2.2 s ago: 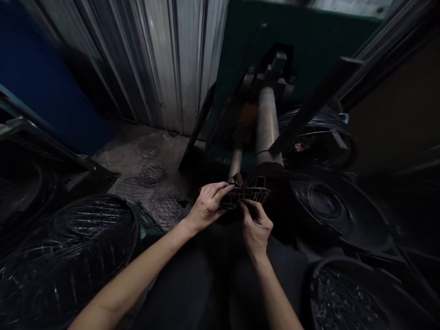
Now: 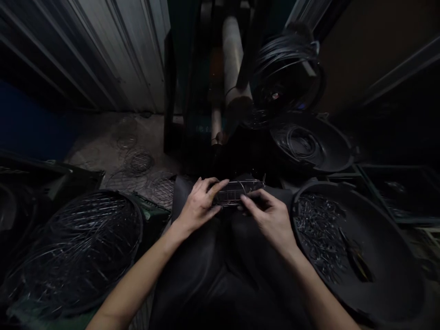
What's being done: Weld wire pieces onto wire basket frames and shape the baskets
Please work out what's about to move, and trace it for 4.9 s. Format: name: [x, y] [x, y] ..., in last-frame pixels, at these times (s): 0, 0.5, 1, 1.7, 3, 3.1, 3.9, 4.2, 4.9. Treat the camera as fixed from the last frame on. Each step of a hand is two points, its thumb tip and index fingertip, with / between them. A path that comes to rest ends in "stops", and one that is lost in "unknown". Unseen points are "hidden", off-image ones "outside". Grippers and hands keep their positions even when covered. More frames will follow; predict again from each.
round wire basket: [232, 192] [230, 184] [227, 171] [222, 155] [236, 203] [236, 200] [231, 184] [227, 173] [221, 154]
short wire piece: [243, 189] [236, 180] [231, 168] [226, 153] hidden hidden hidden hidden hidden
short wire piece: hidden hidden hidden hidden hidden hidden [241, 179] [233, 170] [226, 151]
left hand: [219, 204]/[228, 181] [217, 196]/[226, 175] [215, 182]/[221, 162] [210, 165]/[216, 145] [212, 213]/[208, 182] [209, 211]/[205, 183] [217, 193]/[228, 173] [212, 185]/[219, 164] [207, 168]/[211, 146]
right hand: [242, 196]/[244, 201] [236, 189]/[236, 191] [230, 177]/[229, 176] [225, 161]/[225, 161] unknown

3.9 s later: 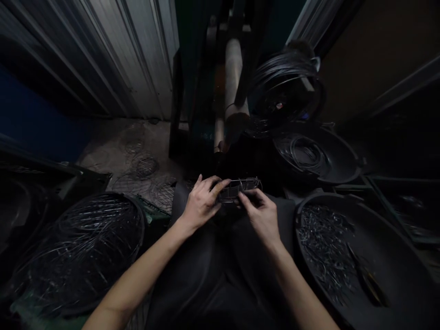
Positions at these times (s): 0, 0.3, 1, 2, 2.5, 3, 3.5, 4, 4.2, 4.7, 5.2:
round wire basket: [231, 192] [228, 181] [222, 163] [236, 209] [235, 210] [235, 198] [232, 191] [222, 176] [222, 171] [221, 164] [227, 167]
short wire piece: [241, 187] [234, 178] [227, 159] hidden hidden hidden hidden hidden hidden hidden hidden
short wire piece: hidden hidden hidden hidden hidden [276, 233] [241, 185] [229, 171] [226, 167] [226, 161] hidden
left hand: [217, 200]/[228, 181] [212, 192]/[220, 172] [208, 175]/[213, 155] [224, 211]/[232, 187] [210, 217]/[208, 192] [217, 206]/[226, 182] [213, 196]/[233, 181] [203, 184]/[219, 166] [202, 179]/[216, 161] [205, 170]/[216, 154] [209, 178]/[215, 158]
right hand: [240, 193]/[240, 196] [234, 187]/[233, 187] [227, 169]/[226, 168] [316, 262]/[318, 260] [331, 257]/[331, 263] [275, 240]/[271, 241] [238, 188]/[235, 191] [227, 176]/[224, 177] [225, 171]/[222, 172] [225, 164]/[223, 165] [258, 188]/[259, 177]

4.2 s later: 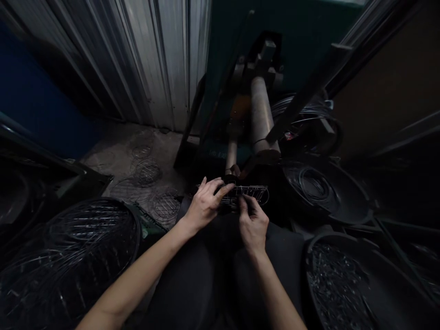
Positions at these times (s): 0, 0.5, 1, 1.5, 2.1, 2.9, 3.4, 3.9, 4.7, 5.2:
round wire basket: [236, 196] [235, 188] [242, 193] [248, 241] [244, 239] [241, 233] [241, 239] [253, 246] [239, 215] [235, 203]
short wire piece: hidden hidden hidden hidden hidden hidden hidden hidden [248, 211] [243, 199]
left hand: [214, 201]/[232, 186] [218, 191]/[232, 177] [220, 201]/[231, 181] [231, 246]/[238, 213] [224, 255]/[221, 215] [224, 238]/[220, 212] [215, 249]/[212, 216] [230, 249]/[243, 223] [221, 221]/[239, 204] [215, 209]/[233, 194]
right hand: [241, 198]/[236, 197] [241, 190]/[237, 190] [277, 223]/[276, 210] [327, 325]/[327, 321] [305, 273]/[300, 269] [249, 235]/[247, 239] [326, 323]/[328, 327] [363, 315]/[360, 315] [250, 216]/[247, 220] [243, 205]/[241, 207]

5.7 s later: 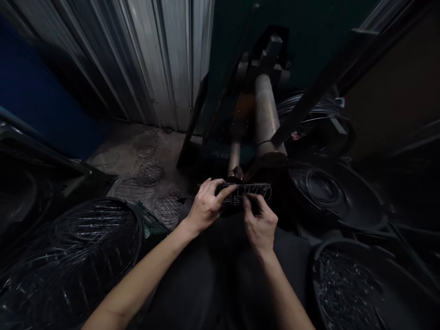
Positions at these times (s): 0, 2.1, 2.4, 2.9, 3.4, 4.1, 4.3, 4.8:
round wire basket: [237, 194] [243, 232] [244, 223] [241, 211] [239, 195] [236, 191] [237, 190] [237, 188]
short wire piece: hidden hidden [270, 237] [247, 206] [244, 193] [243, 190] [243, 188] [244, 193]
left hand: [221, 200]/[234, 185] [226, 238]/[232, 211] [237, 233]/[245, 210] [234, 222]/[238, 202] [233, 207]/[234, 193] [231, 202]/[233, 189] [230, 201]/[233, 189] [228, 196]/[233, 186]

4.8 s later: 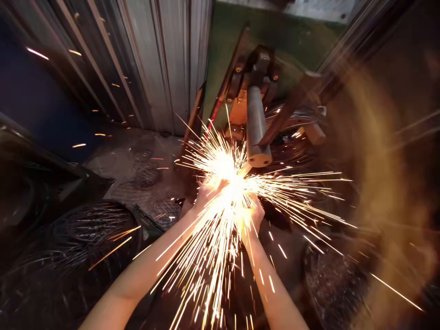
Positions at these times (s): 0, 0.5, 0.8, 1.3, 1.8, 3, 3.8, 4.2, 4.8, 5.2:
round wire basket: [234, 186] [235, 200] [233, 198] [232, 189] [231, 185] [238, 238] [246, 238] [242, 219] [234, 197] [233, 190]
short wire piece: hidden hidden hidden hidden hidden hidden [288, 273] [255, 214] [240, 193] [240, 186]
left hand: [226, 194]/[230, 184] [228, 210]/[231, 191] [227, 207]/[230, 193] [230, 201]/[230, 188] [228, 197]/[230, 186] [215, 247]/[212, 216] [231, 243]/[238, 220] [233, 227]/[242, 207] [221, 205]/[228, 186] [224, 198]/[228, 178]

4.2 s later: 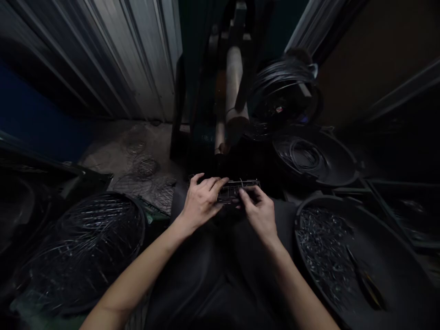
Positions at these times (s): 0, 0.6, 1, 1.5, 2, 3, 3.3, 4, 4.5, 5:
round wire basket: [229, 191] [221, 172] [220, 165] [220, 162] [235, 208] [230, 206] [228, 200] [221, 173] [221, 166] [223, 162]
short wire piece: [241, 185] [227, 168] [226, 161] [226, 161] hidden hidden hidden hidden hidden hidden
short wire piece: hidden hidden hidden hidden hidden [273, 238] [244, 199] [226, 170] [227, 162] [225, 161]
left hand: [222, 199]/[228, 180] [210, 181]/[214, 162] [212, 175]/[214, 155] [211, 171]/[213, 154] [227, 213]/[232, 190] [219, 215]/[219, 192] [226, 209]/[230, 186] [217, 182]/[219, 163] [218, 176]/[218, 155] [217, 172]/[216, 154]
right hand: [240, 190]/[239, 193] [226, 172]/[226, 174] [225, 166]/[225, 168] [223, 165]/[223, 166] [311, 250]/[316, 253] [274, 243]/[272, 239] [245, 205]/[248, 209] [226, 175]/[228, 177] [227, 167]/[228, 169] [225, 166]/[225, 169]

